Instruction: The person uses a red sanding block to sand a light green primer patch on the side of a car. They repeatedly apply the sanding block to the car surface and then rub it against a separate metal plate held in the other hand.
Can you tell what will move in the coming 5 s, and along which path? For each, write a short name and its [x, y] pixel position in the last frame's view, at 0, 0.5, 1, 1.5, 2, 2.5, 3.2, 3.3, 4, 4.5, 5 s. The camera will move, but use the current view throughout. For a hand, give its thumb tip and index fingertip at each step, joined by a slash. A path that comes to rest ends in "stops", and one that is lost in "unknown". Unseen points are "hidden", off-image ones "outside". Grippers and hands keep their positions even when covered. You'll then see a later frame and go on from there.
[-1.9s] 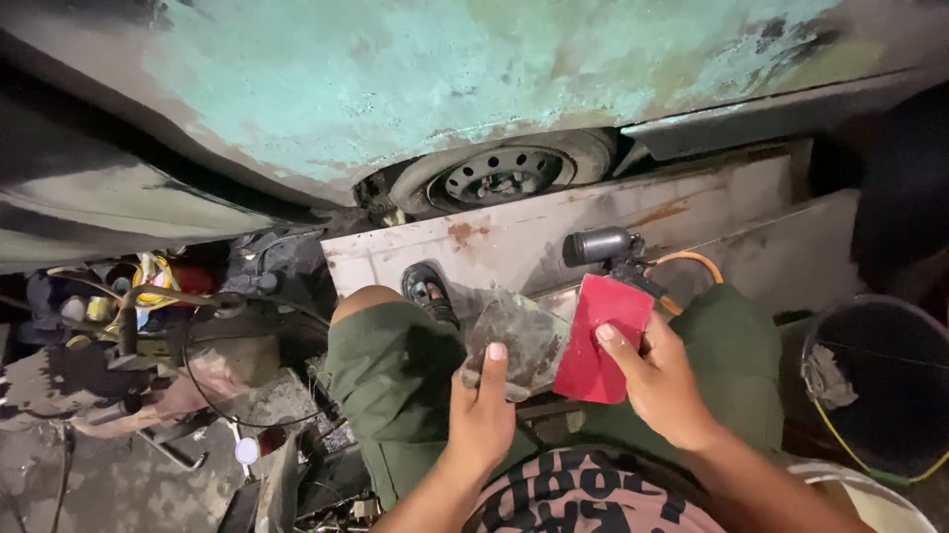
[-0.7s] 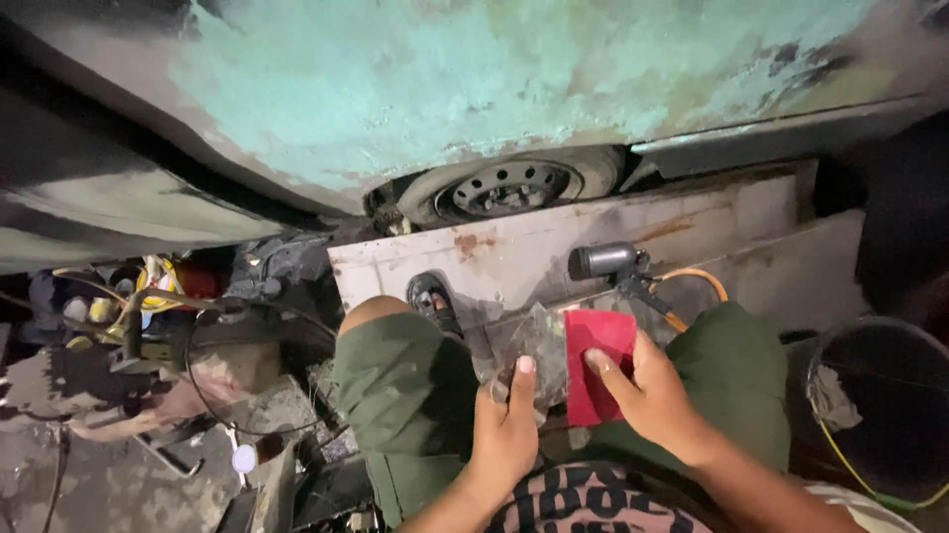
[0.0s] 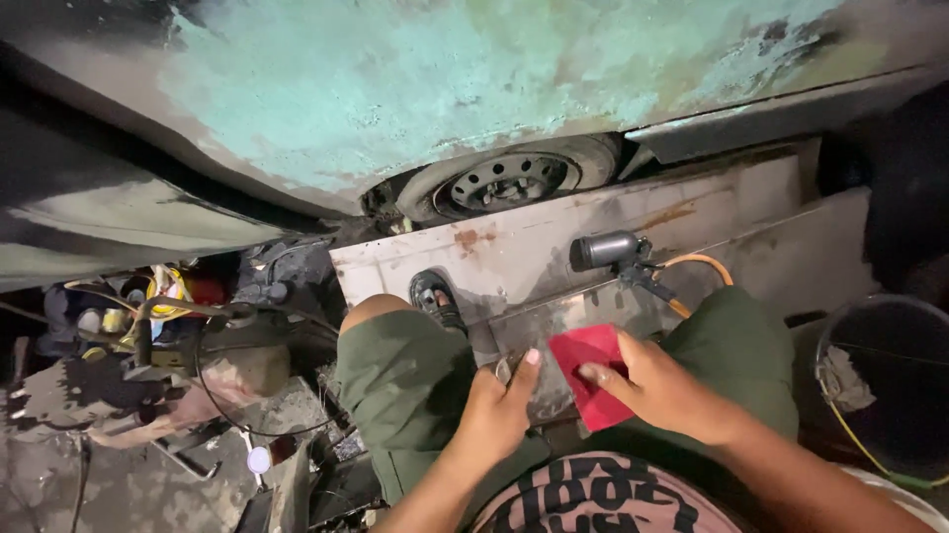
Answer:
red sanding block: [595, 375] [608, 360] [601, 365] [587, 378] [608, 371] [580, 397] [607, 357] [597, 359] [581, 375] [608, 367] [558, 389]
metal scraper plate: [537, 373] [544, 377] [541, 366] [536, 342] [530, 331] [529, 329] [523, 330] [527, 330] [532, 323] [497, 324] [509, 325]
left hand: [536, 355]/[513, 395] [530, 355]/[500, 407] [522, 347]/[516, 405] [512, 340]/[517, 395] [498, 337]/[505, 378] [490, 336]/[504, 340] [489, 339]/[509, 338] [501, 336]/[516, 354] [499, 334]/[516, 355] [453, 339]/[457, 331] [473, 332]/[476, 327]
right hand: [587, 367]/[585, 357] [602, 362]/[603, 349] [596, 363]/[603, 354] [586, 366]/[578, 348] [602, 367]/[603, 372] [576, 392]/[569, 377] [603, 351]/[615, 364] [592, 355]/[608, 364] [577, 368]/[582, 372] [600, 364]/[605, 364] [549, 385]/[552, 379]

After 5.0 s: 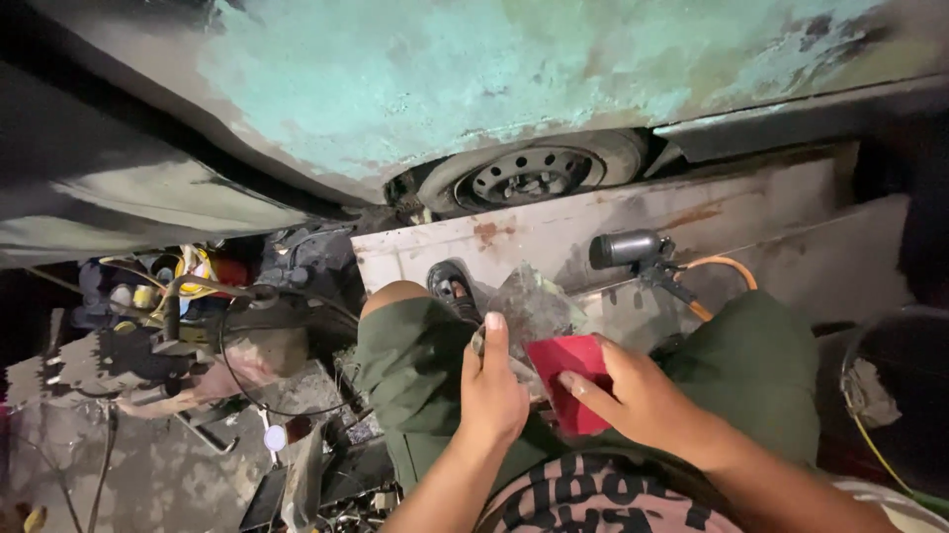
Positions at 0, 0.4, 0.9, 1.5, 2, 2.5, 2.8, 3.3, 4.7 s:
red sanding block: [574, 382] [572, 371] [590, 351] [602, 427] [654, 419] [597, 415] [607, 392] [596, 371] [644, 345]
metal scraper plate: [526, 317] [527, 311] [518, 321] [504, 339] [514, 364] [530, 374] [530, 366] [539, 357] [532, 336]
left hand: [491, 321]/[493, 317] [502, 317]/[504, 363] [487, 326]/[499, 326] [491, 371]/[461, 332] [490, 379]/[469, 341] [510, 393]/[490, 368] [500, 381]/[486, 357] [524, 363]/[526, 345] [516, 354]/[504, 341]
right hand: [565, 378]/[567, 372] [564, 365]/[567, 359] [585, 344]/[595, 340] [604, 422]/[595, 399] [662, 417]/[652, 387] [582, 410]/[585, 382] [601, 390]/[603, 366] [589, 369]/[600, 353] [641, 337]/[644, 299]

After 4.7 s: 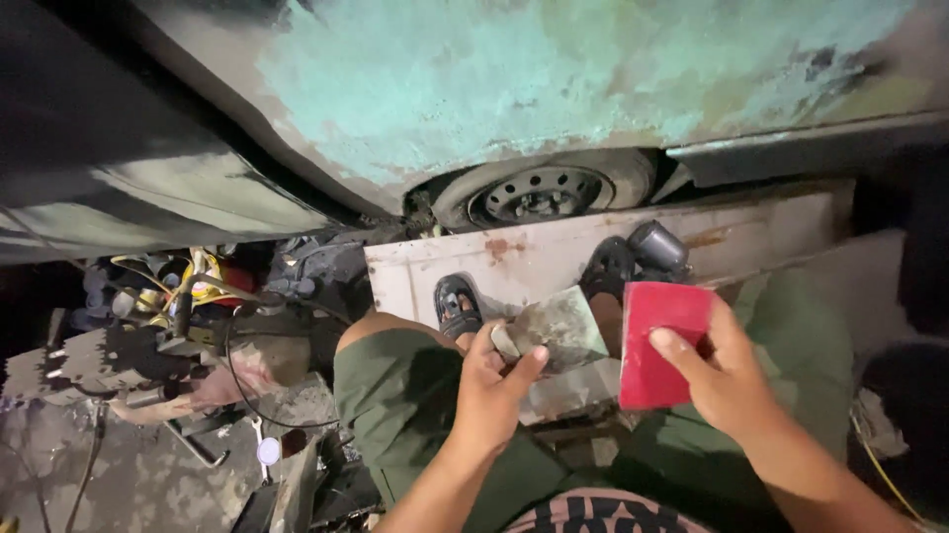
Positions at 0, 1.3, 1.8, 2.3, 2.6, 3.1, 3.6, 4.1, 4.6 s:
red sanding block: [663, 343] [612, 13] outside outside [605, 59] [572, 106] outside outside [570, 191]
metal scraper plate: [555, 330] [491, 262] [501, 266] [522, 271] [498, 264] [499, 248] [492, 252] [504, 252] [483, 242]
left hand: [539, 346]/[526, 336] [478, 307]/[470, 312] [481, 275]/[470, 272] [489, 281]/[497, 279] [469, 271]/[468, 276] [476, 264]/[479, 288] [475, 265]/[486, 267] [481, 263]/[491, 267] [466, 246]/[476, 243]
right hand: [661, 334]/[662, 301] outside/[625, 0] outside [634, 5]/outside [608, 83]/[578, 49] [581, 95]/[585, 93] outside outside [587, 204]/[575, 180]

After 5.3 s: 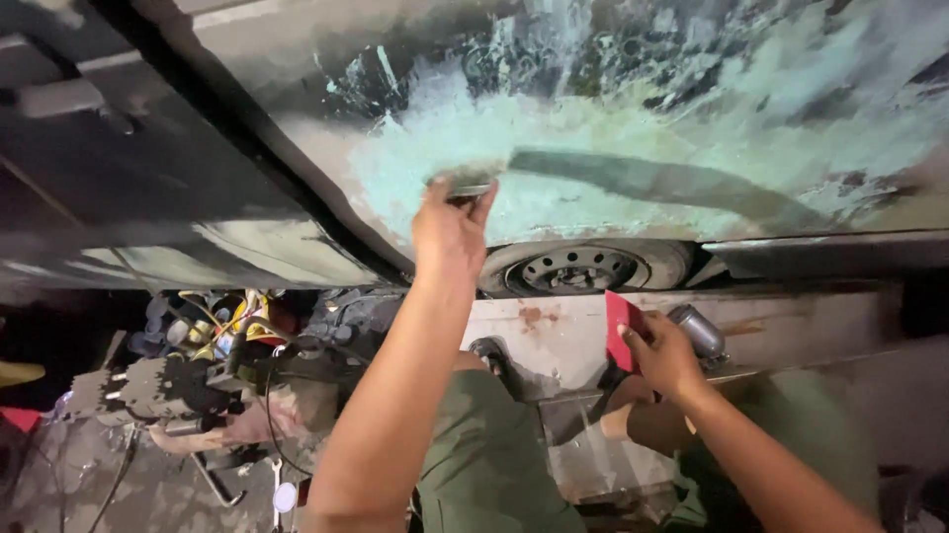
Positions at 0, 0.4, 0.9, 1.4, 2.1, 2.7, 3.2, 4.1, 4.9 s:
red sanding block: [623, 329] [532, 268] [498, 192] [476, 198] [538, 276] [636, 339] [678, 267] [766, 40] [630, 235]
metal scraper plate: [466, 179] [445, 297] [466, 302] [469, 305] [475, 300] [483, 179] [522, 321] [522, 285] [522, 294]
left hand: [442, 180]/[446, 187] [439, 307]/[435, 320] [457, 312]/[454, 317] [460, 312]/[461, 319] [463, 309]/[465, 316] [504, 188]/[472, 191] [508, 320]/[502, 325] [511, 289]/[516, 293] [516, 308]/[514, 303]
right hand: [622, 331]/[621, 327] [540, 259]/[552, 268] [527, 198]/[525, 194] [511, 213]/[479, 188] [563, 289]/[548, 278] [633, 340]/[640, 329] [686, 263]/[682, 267] [782, 56]/[782, 36] [648, 233]/[646, 234]

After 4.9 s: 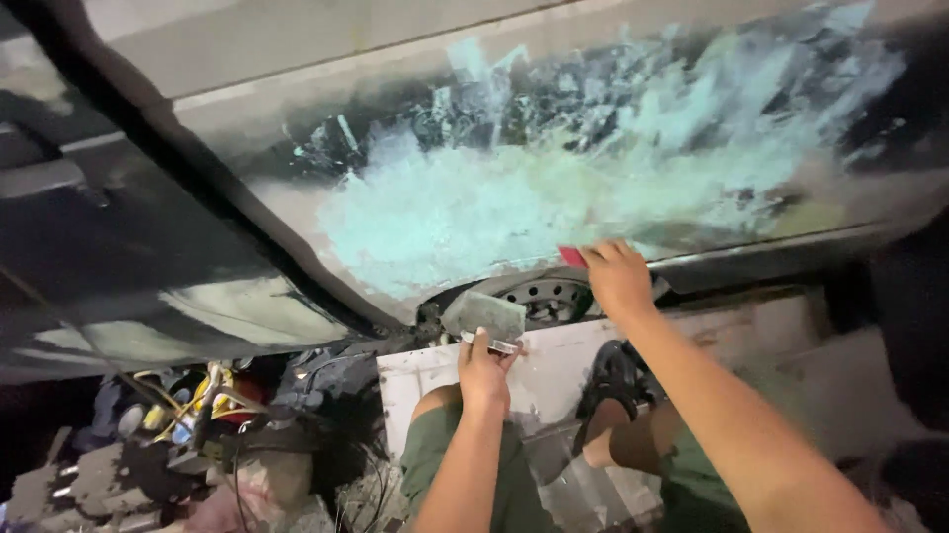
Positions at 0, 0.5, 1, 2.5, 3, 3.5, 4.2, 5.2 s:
red sanding block: [575, 258] [590, 353] [600, 370] [617, 345] [576, 383] [600, 351] [571, 381] [614, 378]
metal scraper plate: [486, 320] [528, 344] [570, 374] [544, 397] [507, 364] [572, 429] [504, 367] [554, 364]
left hand: [481, 333]/[480, 331] [519, 370]/[509, 354] [545, 430]/[567, 385] [534, 406]/[529, 393] [487, 384]/[492, 373] [563, 436]/[559, 432] [479, 378]/[480, 363] [531, 394]/[554, 371]
right hand: [590, 254]/[589, 256] [586, 349]/[588, 331] [596, 355]/[594, 350] [617, 357]/[621, 360] [598, 390]/[592, 383] [604, 351]/[608, 336] [592, 400]/[586, 375] [618, 373]/[603, 357]

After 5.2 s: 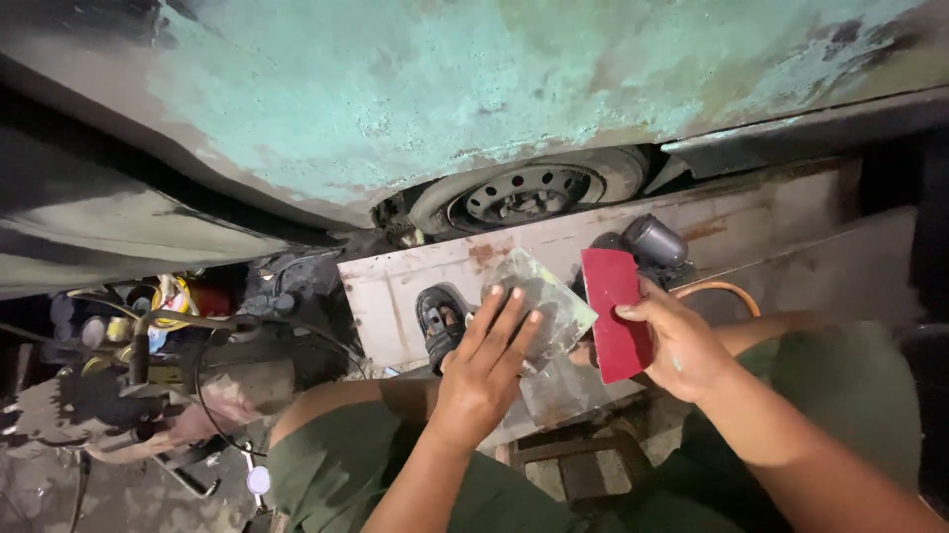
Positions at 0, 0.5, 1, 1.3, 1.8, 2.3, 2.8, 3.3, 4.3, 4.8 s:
red sanding block: [615, 312] [614, 301] [603, 307] [596, 313] [581, 323] [581, 325] [577, 328] [589, 318] [591, 322] [556, 347]
metal scraper plate: [538, 306] [530, 306] [526, 321] [517, 318] [522, 322] [522, 323] [522, 326] [528, 330] [521, 315] [530, 306]
left hand: [508, 344]/[538, 319] [514, 342]/[541, 315] [503, 327]/[511, 359] [495, 322]/[497, 366] [515, 338]/[506, 377] [520, 340]/[511, 381] [520, 338]/[514, 376] [519, 333]/[516, 372] [503, 330]/[517, 353] [511, 329]/[537, 344]
right hand: [621, 308]/[603, 283] [607, 308]/[605, 272] [583, 319]/[597, 281] [582, 313]/[592, 283] [574, 315]/[584, 295] [571, 315]/[578, 304] [567, 320]/[575, 307] [576, 319]/[591, 292] [581, 317]/[593, 301] [552, 350]/[574, 331]

